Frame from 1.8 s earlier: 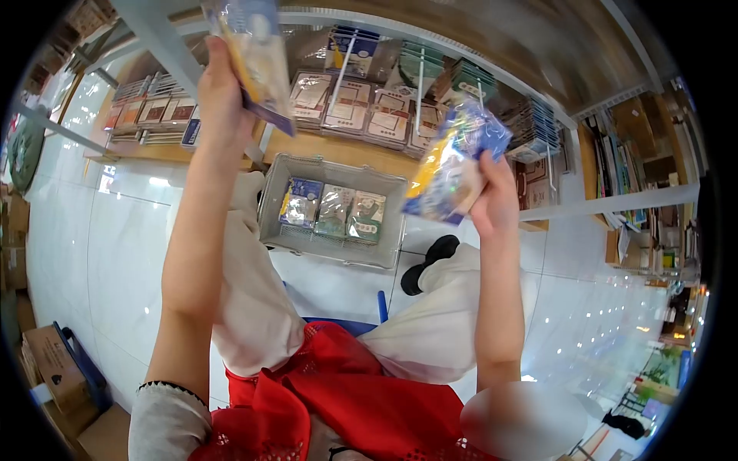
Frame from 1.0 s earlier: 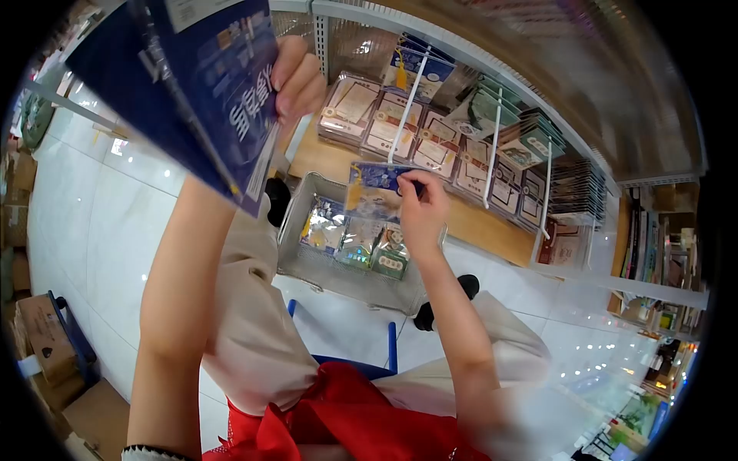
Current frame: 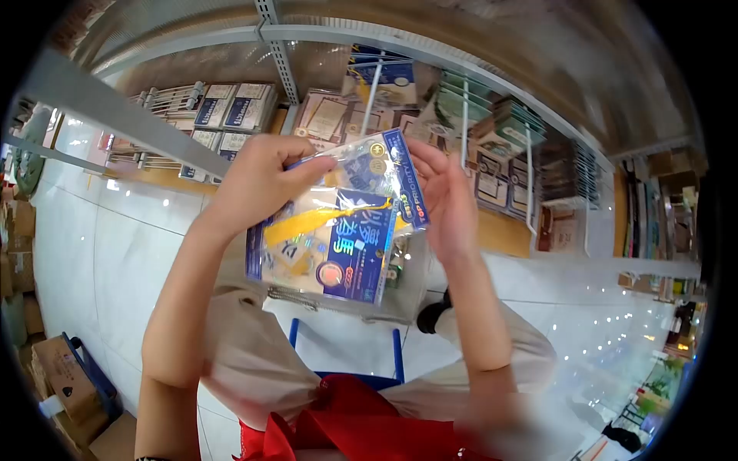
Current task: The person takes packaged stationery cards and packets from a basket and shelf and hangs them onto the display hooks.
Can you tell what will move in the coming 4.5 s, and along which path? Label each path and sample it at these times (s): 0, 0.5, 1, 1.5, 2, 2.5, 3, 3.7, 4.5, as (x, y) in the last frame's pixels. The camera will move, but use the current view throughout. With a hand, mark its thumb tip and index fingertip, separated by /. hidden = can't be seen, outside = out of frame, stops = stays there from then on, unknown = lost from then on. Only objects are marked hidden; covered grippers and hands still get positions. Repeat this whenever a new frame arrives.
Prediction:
blue bookmark packet with yellow tassel: (326, 244) (377, 222) (427, 167) (448, 209) (400, 277) (350, 228) (354, 211) (377, 85) (377, 85)
blue bookmark packet with yellow tassel: (378, 175) (585, 241) (577, 287) (502, 388) (446, 373) (394, 322) (367, 267) (381, 208) (409, 390)
left hand: (324, 166)/(305, 175) (378, 176)/(360, 213) (412, 209)/(411, 194) (437, 265)/(443, 228) (421, 267)/(420, 246) (328, 190)/(336, 190) (331, 176)/(331, 174) (316, 138)/(319, 130) (389, 361)/(403, 340)
right hand: (439, 150)/(409, 136) (587, 275)/(583, 255) (550, 309)/(559, 283) (558, 294)/(544, 278) (440, 295)/(429, 291) (385, 219)/(375, 233) (379, 199)/(376, 209) (428, 159)/(412, 150) (497, 297)/(466, 285)

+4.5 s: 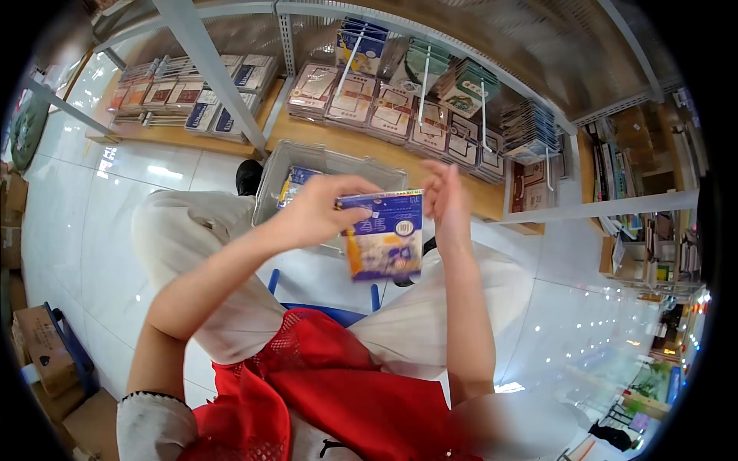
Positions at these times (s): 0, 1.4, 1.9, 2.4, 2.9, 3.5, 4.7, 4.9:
blue bookmark packet with yellow tassel: (384, 234) (347, 83) (359, 57) stops
green and cream card packet: hidden hidden (359, 189) (366, 204) (374, 200) (435, 195) (496, 171) (484, 178)
green and cream packet with orange cards: hidden hidden hidden hidden hidden hidden (434, 122) (441, 137)
left hand: (364, 213)/(376, 196) (341, 62)/(347, 52) (322, 79)/(330, 66) (312, 164)/(323, 150) (320, 160)/(327, 144) (431, 205)/(432, 194) (432, 101)/(428, 102) (433, 110)/(424, 113)
right hand: (455, 166)/(428, 164) (365, 75)/(365, 64) (370, 151)/(380, 138) (364, 219)/(363, 220) (379, 209)/(379, 211) (456, 199)/(454, 182) (504, 154)/(512, 137) (492, 168)/(492, 152)

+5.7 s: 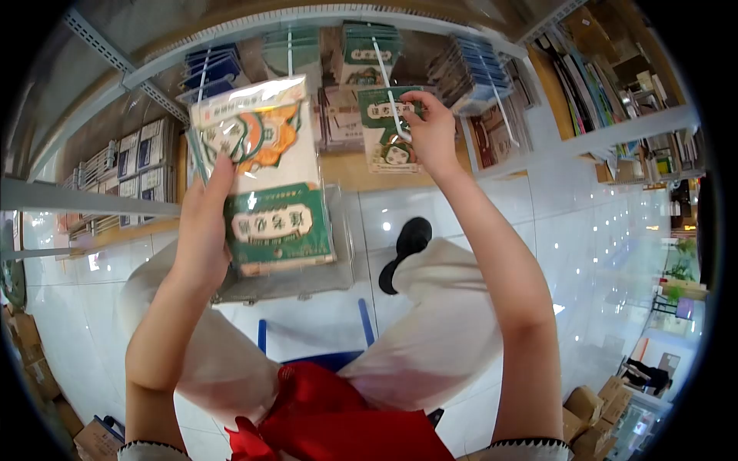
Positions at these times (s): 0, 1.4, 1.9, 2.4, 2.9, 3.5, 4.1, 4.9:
green and cream card packet: (394, 129) (366, 68) (366, 68) (366, 68) (366, 68) (366, 68) hidden hidden
green and cream packet with orange cards: (265, 176) (223, 177) (217, 252) (203, 200) (267, 239) (405, 164) (376, 59) (369, 70)
green and cream card packet: hidden (193, 156) (282, 138) (382, 131) (392, 257) (446, 190) (408, 102) (420, 210)
left hand: (223, 157)/(249, 160) (207, 173)/(230, 156) (260, 228)/(266, 184) (213, 177)/(233, 148) (250, 189)/(282, 190) (376, 150)/(391, 139) (360, 79)/(368, 51) (392, 162)/(375, 133)
right hand: (407, 113)/(406, 101) (276, 205)/(274, 198) (312, 185)/(305, 175) (414, 123)/(401, 104) (362, 176)/(346, 186) (423, 140)/(422, 143) (396, 58)/(395, 58) (459, 158)/(452, 147)

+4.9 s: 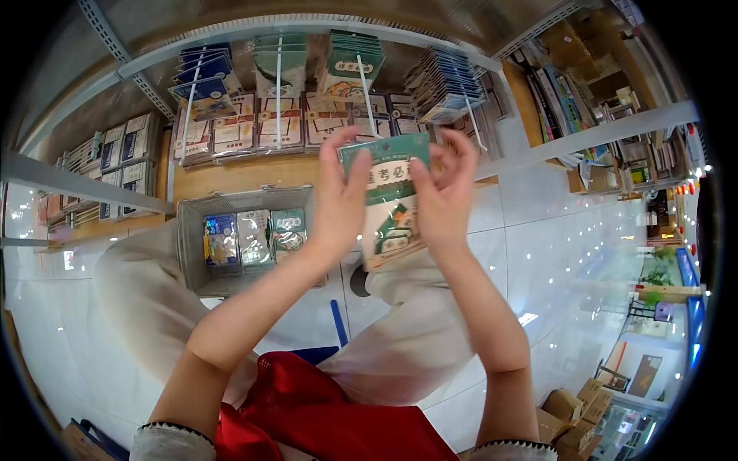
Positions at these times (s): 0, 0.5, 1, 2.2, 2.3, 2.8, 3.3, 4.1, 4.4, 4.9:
green and cream card packet: (391, 201) (374, 182) (352, 94) (349, 76) stops
green and cream card packet: (289, 232) (289, 232) (289, 232) (289, 232) (285, 232) (254, 252) (245, 250) (368, 205) (373, 185) (356, 132)
green and cream card packet: hidden hidden hidden hidden hidden hidden hidden (222, 246) (247, 239) (264, 224)
left hand: (367, 156)/(353, 131) (350, 147)/(351, 146) (333, 75)/(331, 74) (173, 236)/(177, 218) (172, 235)/(175, 219) (194, 226)/(197, 193) (198, 213)/(240, 212) (188, 194)/(251, 188) (222, 187)/(274, 186) (241, 174)/(290, 181)
right hand: (427, 153)/(421, 144) (393, 153)/(391, 144) (369, 74)/(368, 71) (295, 238)/(293, 241) (293, 236)/(294, 240) (287, 263)/(284, 257) (251, 283)/(251, 259) (385, 168)/(390, 146) (389, 156)/(394, 138) (371, 116)/(375, 98)

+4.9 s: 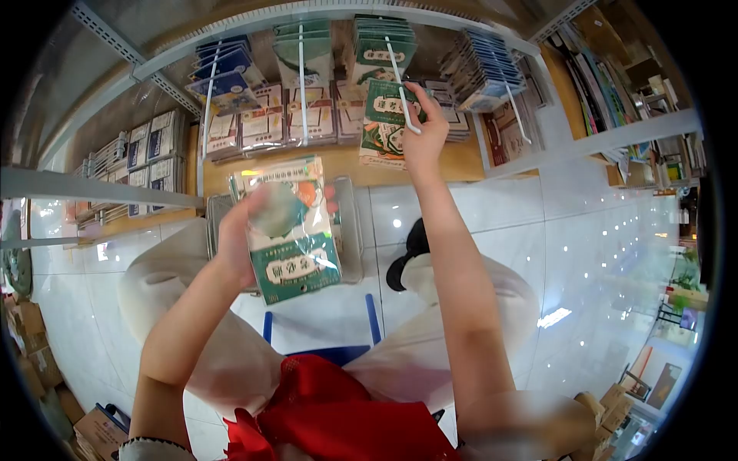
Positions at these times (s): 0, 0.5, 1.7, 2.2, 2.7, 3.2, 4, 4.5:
green and cream card packet: (390, 123) (377, 68) stops
green and cream card packet: (288, 230) (277, 192) (316, 210) (488, 184) (396, 221) (338, 288) (454, 218) (454, 242)
green and cream packet with orange cards: hidden hidden (302, 281) (293, 170) (325, 142) (246, 147) (271, 167) (387, 214)
green and cream card packet: hidden hidden hidden hidden (247, 140) (166, 144) (413, 121) (436, 231)
left hand: (261, 178)/(317, 181) (248, 140)/(301, 144) (288, 249)/(315, 226) (287, 219)/(290, 190) (217, 161)/(252, 173) (205, 167)/(223, 148) (242, 185)/(256, 168) (385, 180)/(391, 177)
right hand: (405, 105)/(408, 86) (412, 58)/(409, 41) (337, 161)/(336, 127) (512, 85)/(489, 63) (377, 102)/(391, 100) (272, 201)/(276, 195) (480, 102)/(452, 97) (422, 167)/(418, 178)

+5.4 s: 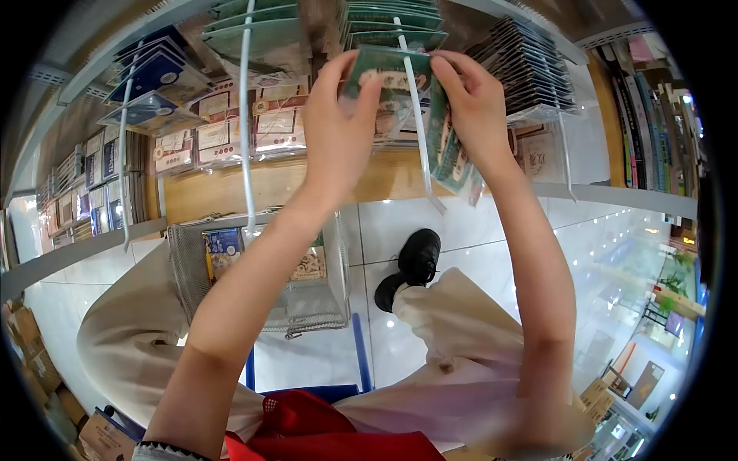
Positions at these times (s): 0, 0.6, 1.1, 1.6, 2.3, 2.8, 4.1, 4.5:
green and cream card packet: (464, 171) (487, 345) (475, 307) (477, 244) (506, 282) (435, 382) (403, 213) (402, 116)
green and cream card packet: (443, 141) (461, 307) (425, 265) (404, 183) (400, 99) (400, 99) (400, 99) hidden
left hand: (377, 83)/(356, 60) (434, 334)/(429, 299) (400, 212)/(405, 229) (377, 149)/(381, 156) (424, 322)/(414, 248) (433, 404)/(445, 371) (358, 210)/(375, 178) (359, 300)/(401, 290)
right hand: (435, 63)/(429, 64) (509, 247)/(506, 230) (461, 215)/(465, 188) (441, 153)/(448, 136) (598, 179)/(582, 157) (510, 275)/(499, 260) (455, 182)/(452, 175) (467, 102)/(477, 83)

